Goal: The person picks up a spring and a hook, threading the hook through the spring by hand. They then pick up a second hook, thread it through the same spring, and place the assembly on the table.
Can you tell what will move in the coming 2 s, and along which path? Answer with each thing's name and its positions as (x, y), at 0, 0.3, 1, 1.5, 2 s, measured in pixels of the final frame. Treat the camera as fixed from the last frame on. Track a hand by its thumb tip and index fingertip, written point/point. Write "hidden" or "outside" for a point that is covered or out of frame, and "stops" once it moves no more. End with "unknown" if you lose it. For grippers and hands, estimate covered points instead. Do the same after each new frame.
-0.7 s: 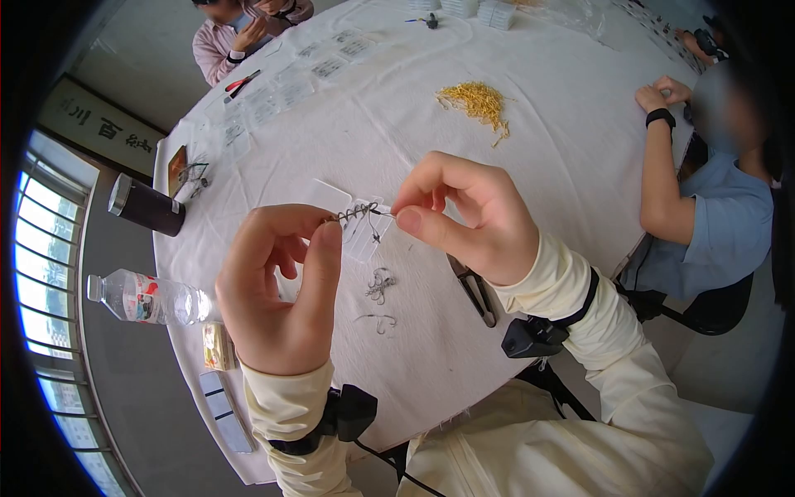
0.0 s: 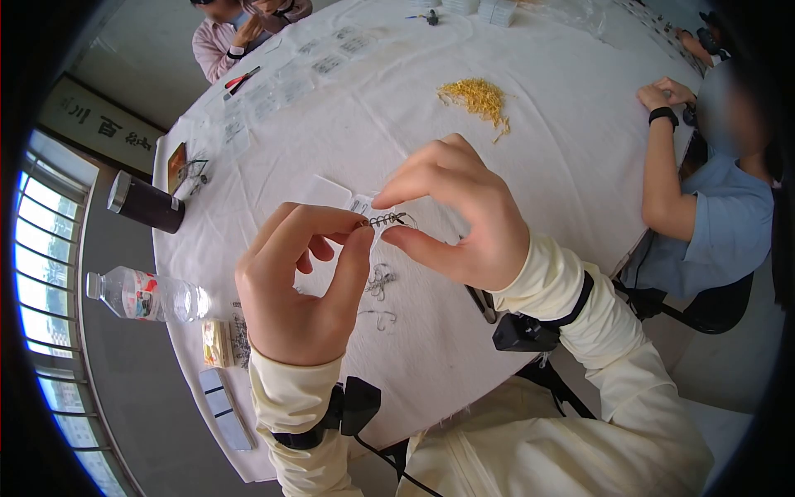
metal coil spring with fishing hooks: (386, 220) (414, 163) (458, 163) stops
metal coil spring with fishing hooks: (379, 281) (379, 281) (356, 273) (378, 231) (386, 234)
left hand: (357, 233)/(349, 228) (340, 275)/(343, 256) (324, 283)/(320, 280) (346, 250)/(334, 247) (364, 250)/(360, 240)
right hand: (396, 217)/(400, 205) (425, 172)/(426, 163) (398, 231)/(382, 222) (399, 245)/(390, 230) (410, 250)/(406, 240)

